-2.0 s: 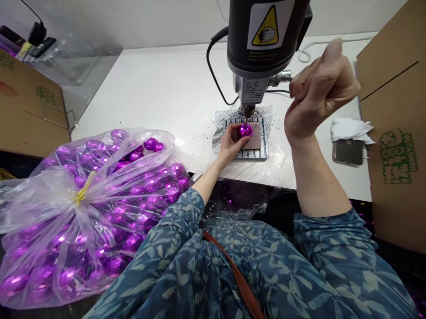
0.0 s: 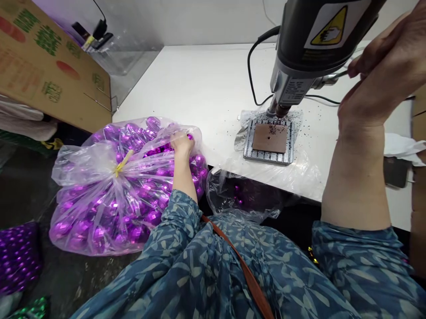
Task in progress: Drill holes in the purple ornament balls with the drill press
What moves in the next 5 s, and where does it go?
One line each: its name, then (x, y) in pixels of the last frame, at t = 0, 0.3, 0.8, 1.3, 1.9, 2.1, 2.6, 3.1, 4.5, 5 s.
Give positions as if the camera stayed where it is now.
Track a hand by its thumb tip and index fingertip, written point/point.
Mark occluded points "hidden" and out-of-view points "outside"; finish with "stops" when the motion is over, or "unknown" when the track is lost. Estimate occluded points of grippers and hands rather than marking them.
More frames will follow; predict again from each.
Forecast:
shiny purple ornament ball: hidden hidden (173, 138) (252, 141) (264, 130) (267, 131) (272, 134) (272, 134) (252, 179) hidden
metal drill press feed lever: (346, 73) (346, 74) (350, 74) (349, 75) (349, 75) (351, 75) (350, 76) (344, 87) (345, 77) (344, 76)
left hand: (190, 141)/(188, 136) (190, 144)/(191, 137) (183, 139)/(173, 131) (254, 135)/(250, 133) (269, 132)/(262, 122) (272, 136)/(266, 122) (278, 140)/(272, 129) (276, 140)/(271, 130) (258, 184)/(259, 175) (169, 137)/(173, 133)
right hand: outside/(391, 26) outside/(386, 31) outside/(382, 37) outside/(389, 33) outside/(387, 34) outside/(388, 34) outside/(382, 39) (399, 62)/(352, 67) outside/(378, 46) unknown

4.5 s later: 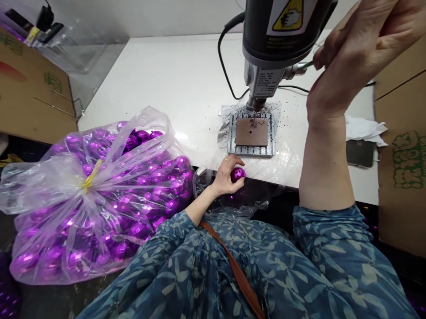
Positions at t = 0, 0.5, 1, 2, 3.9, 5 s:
shiny purple ornament ball: hidden (155, 138) (143, 129) (233, 129) hidden hidden
left hand: (244, 179)/(245, 170) (145, 140)/(150, 135) (161, 131)/(144, 109) (225, 122)/(241, 123) (157, 158)/(155, 152) (204, 120)/(216, 127)

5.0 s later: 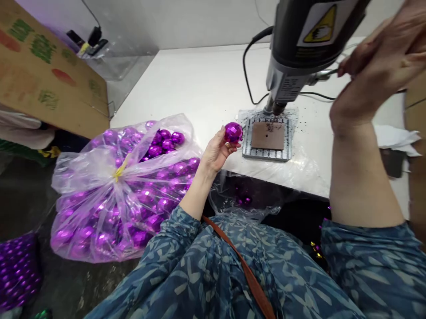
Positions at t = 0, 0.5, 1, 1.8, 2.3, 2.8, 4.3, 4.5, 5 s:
shiny purple ornament ball: (233, 133) (264, 131) (270, 132) (270, 132) (270, 131) (270, 131) hidden hidden hidden
shiny purple ornament ball: hidden hidden hidden hidden hidden hidden (169, 137) (221, 131) (261, 133)
metal drill press feed lever: hidden (343, 72) (342, 73) (336, 83) (331, 86) (327, 90) (335, 73) (337, 73) (342, 74)
left hand: (225, 123)/(234, 130) (268, 133)/(261, 124) (276, 137)/(270, 125) (275, 137)/(269, 125) (276, 137)/(270, 125) (276, 137)/(270, 125) (180, 139)/(167, 129) (227, 136)/(213, 118) (264, 131)/(259, 126)

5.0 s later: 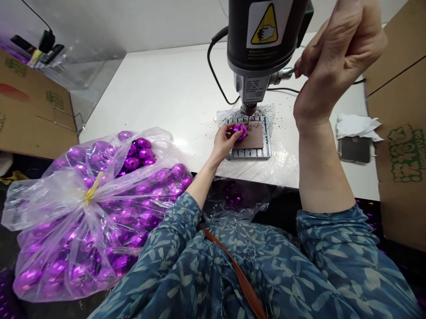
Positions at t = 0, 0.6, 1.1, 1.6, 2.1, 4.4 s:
metal drill press feed lever: (296, 71) (296, 70) (295, 75) (293, 80) (291, 84) hidden
left hand: (242, 130)/(236, 125) (252, 135)/(244, 125) (253, 134)/(244, 126) (253, 134)/(245, 126) (253, 135)/(245, 126) (192, 129)/(207, 133)
right hand: outside/(316, 37) (348, 3)/(312, 34) (343, 15)/(314, 60) (326, 57)/(313, 93) (311, 83)/(302, 109) unknown

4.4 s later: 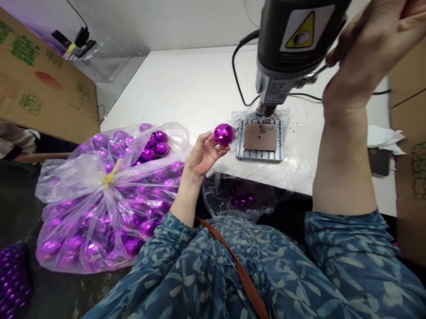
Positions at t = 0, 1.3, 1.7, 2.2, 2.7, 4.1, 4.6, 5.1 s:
shiny purple ornament ball: (224, 135) (262, 134) (262, 134) (262, 133) (262, 133) hidden hidden hidden
shiny purple ornament ball: hidden hidden hidden hidden hidden hidden (162, 138) (224, 132)
metal drill press feed lever: hidden (323, 70) (325, 76) (321, 85) (316, 88) hidden hidden hidden
left hand: (211, 126)/(223, 131) (266, 141)/(261, 126) (267, 141)/(260, 126) (266, 141)/(261, 125) (266, 141)/(260, 126) (196, 153)/(198, 152) (168, 147)/(167, 139) (216, 132)/(215, 117)

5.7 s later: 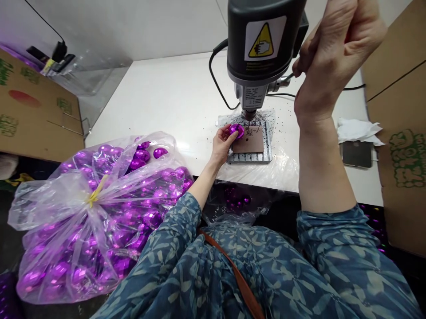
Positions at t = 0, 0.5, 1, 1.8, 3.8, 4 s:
shiny purple ornament ball: (236, 131) (245, 133) (248, 135) (248, 135) hidden hidden
shiny purple ornament ball: (160, 153) (160, 153) (160, 153) (160, 153) (153, 147) (166, 142)
metal drill press feed lever: (294, 74) (293, 75) (293, 75) (291, 88) hidden (290, 76)
left hand: (237, 131)/(232, 124) (248, 138)/(241, 125) (252, 140)/(245, 129) (252, 140)/(246, 129) (158, 143)/(153, 135) (161, 135)/(163, 127)
right hand: outside/(327, 30) outside/(331, 28) outside/(326, 26) (315, 71)/(315, 100) unknown

